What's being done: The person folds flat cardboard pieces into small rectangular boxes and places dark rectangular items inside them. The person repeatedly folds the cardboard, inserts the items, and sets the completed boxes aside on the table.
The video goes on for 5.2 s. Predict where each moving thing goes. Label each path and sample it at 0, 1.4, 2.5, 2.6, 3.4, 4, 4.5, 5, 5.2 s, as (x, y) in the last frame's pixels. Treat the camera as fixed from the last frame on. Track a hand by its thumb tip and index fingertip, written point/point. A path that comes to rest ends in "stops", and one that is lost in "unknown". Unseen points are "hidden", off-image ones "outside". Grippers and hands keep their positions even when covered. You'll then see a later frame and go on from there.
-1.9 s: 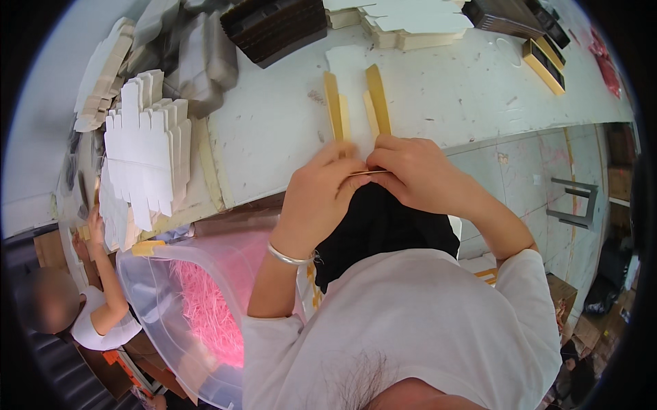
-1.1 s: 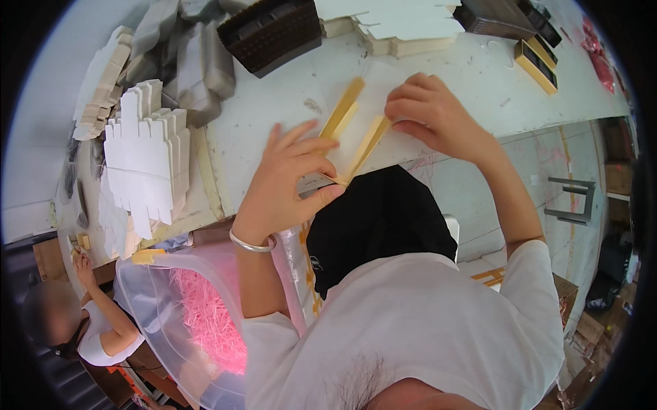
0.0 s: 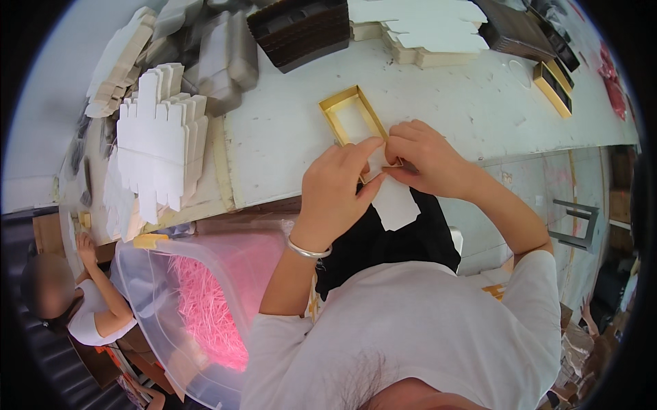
gold and white cardboard box: (356, 129) (357, 125) (360, 142) (359, 143) (362, 155) stops
dark brown plastic insert tray: hidden hidden outside outside (359, 146) (357, 150) (361, 151) (355, 144) (354, 150)
left hand: (379, 175)/(372, 167) (375, 177)/(369, 171) (346, 178)/(315, 122) (346, 177)/(305, 115) (348, 175)/(337, 122) (344, 178)/(335, 117) (346, 182)/(335, 116) (375, 175)/(362, 120) (383, 189)/(375, 130)
right hand: (392, 172)/(401, 163) (386, 173)/(386, 168) outside outside (379, 128)/(371, 106) (414, 162)/(394, 146) (415, 164)/(387, 152) (405, 148)/(387, 142) (412, 157)/(391, 150)

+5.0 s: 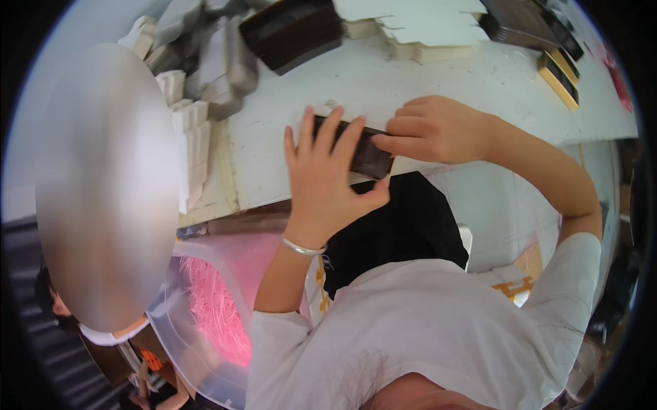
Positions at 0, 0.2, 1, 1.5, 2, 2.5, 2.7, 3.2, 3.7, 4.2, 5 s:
gold and white cardboard box: (353, 152) (360, 154) (356, 161) (575, 79) (560, 69) (553, 82) (556, 92) stops
dark brown plastic insert tray: (353, 147) (357, 150) (358, 154) (578, 73) (565, 67) (558, 80) (561, 88) stops
gold and white cardboard box: hidden hidden hidden (412, 11) (412, 11) (412, 11) (412, 11) (407, 11) (393, 80) (369, 133) (370, 155)
left hand: (377, 176)/(361, 121) (385, 190)/(375, 131) (349, 161)/(343, 126) (361, 180)/(354, 158) (335, 121)/(323, 93) (277, 42)/(270, 25) (361, 67)/(358, 44) (357, 133)/(360, 114) (402, 190)/(368, 150) (371, 174)/(364, 162) (349, 178)/(334, 154)
right hand: (406, 149)/(386, 143) (413, 158)/(391, 151) (361, 191)/(365, 160) (583, 99)/(581, 79) (568, 86)/(579, 72) (553, 93)/(565, 74) (449, 60)/(445, 20) (455, 55)/(442, 38) (450, 165)/(455, 158) (403, 182)/(395, 166) (355, 196)/(335, 167)

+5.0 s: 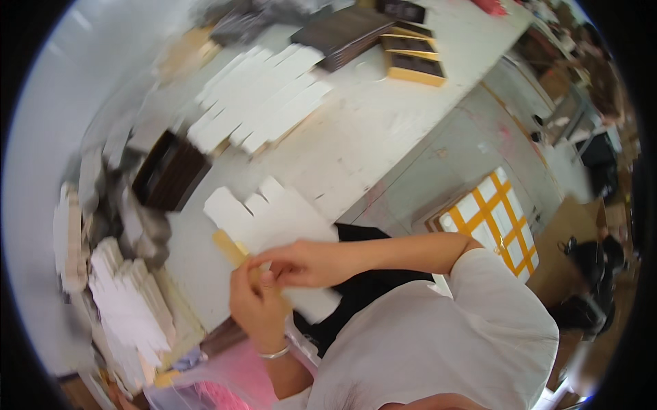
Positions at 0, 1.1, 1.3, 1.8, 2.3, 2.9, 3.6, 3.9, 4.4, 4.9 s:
gold and white cardboard box: (279, 241) (281, 236) (279, 227) (282, 232) (276, 234) (269, 237) (259, 228) (267, 224) (278, 239) (278, 237)
left hand: (269, 270)/(250, 257) (295, 270)/(283, 264) (274, 257)/(270, 253) (260, 251)/(255, 223) (299, 289)/(288, 262) (300, 261)/(293, 264) (287, 259)/(274, 256) (294, 271)/(287, 264) (270, 264)/(270, 257) (295, 289)/(286, 271)
right hand: (277, 284)/(251, 269) (321, 252)/(312, 245) (300, 227)/(297, 221) (307, 254)/(300, 247) (310, 269)/(314, 245) (328, 245)/(285, 247) (296, 250)/(292, 249) (311, 258)/(302, 253) (311, 246)/(285, 232) (332, 253)/(310, 244)

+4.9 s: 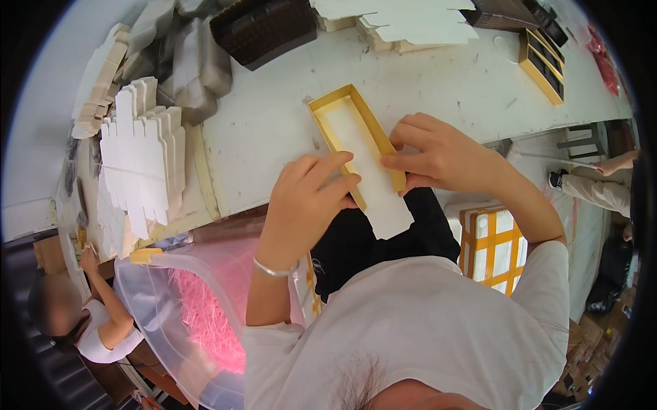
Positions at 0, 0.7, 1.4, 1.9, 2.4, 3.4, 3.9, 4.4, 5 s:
gold and white cardboard box: (356, 143) (344, 128) (343, 121) (347, 116) (349, 128) (353, 127) (365, 142) (361, 148) (344, 154)
dark brown plastic insert tray: hidden hidden hidden hidden hidden outside (368, 130) (359, 139) (345, 145)
left hand: (349, 206)/(353, 182) (370, 173)/(366, 171) (353, 158)/(344, 134) (366, 169)/(358, 166) (335, 162)/(337, 105) (352, 165)/(303, 100) (356, 172)/(337, 116) (351, 175)/(331, 107) (351, 183)/(327, 109)
right hand: (406, 188)/(393, 165) (401, 179)/(375, 149) (372, 166)/(374, 150) (384, 167)/(383, 160) (409, 141)/(385, 140) outside (384, 110)/(371, 92) (416, 162)/(393, 123) (399, 171)/(376, 128)

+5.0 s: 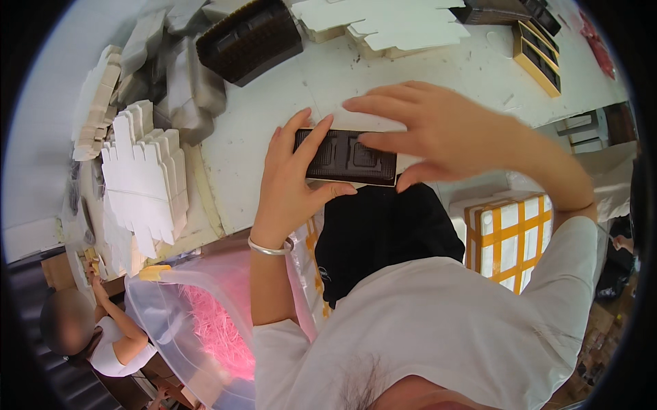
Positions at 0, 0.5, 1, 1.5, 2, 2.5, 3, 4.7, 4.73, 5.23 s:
gold and white cardboard box: (345, 164) (520, 72) (548, 51) stops
dark brown plastic insert tray: (345, 157) (525, 65) (552, 48) stops
gold and white cardboard box: (385, 17) (385, 17) (394, 3) (408, 5) (373, 142) (368, 138) (365, 159) (365, 143) (366, 143) (377, 156)
left hand: (353, 192)/(325, 119) (373, 182)/(331, 116) (404, 43)/(410, 31) (417, 50)/(412, 35) (350, 193)/(336, 177) (366, 187)/(356, 180) (353, 191)/(334, 158) (353, 138)/(357, 124) (348, 141)/(353, 130) (353, 183)/(374, 165)
right hand: (400, 179)/(375, 138) (537, 111)/(536, 82) (468, 60)/(462, 30) (473, 46)/(474, 27) (407, 180)/(405, 162) (407, 175)/(408, 166) (358, 197)/(350, 182) (372, 153)/(376, 144) (376, 156)/(378, 146) (398, 215)/(399, 196)

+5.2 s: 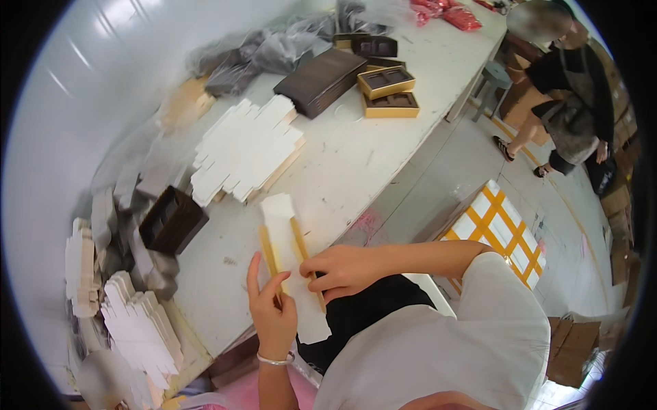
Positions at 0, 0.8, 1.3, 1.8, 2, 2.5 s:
gold and white cardboard box: (293, 266) (269, 269) (271, 265) (256, 255) (254, 257) (261, 253)
left hand: (280, 295)/(287, 276) (291, 319)/(281, 304) (290, 287)/(282, 286) (290, 286)/(283, 282) (284, 278)/(263, 266) (293, 285)/(285, 282)
right hand: (327, 300)/(318, 288) (308, 294)/(305, 279) (300, 292)/(274, 283) (296, 279)/(291, 273) (292, 274)/(287, 265) (305, 282)/(296, 278)

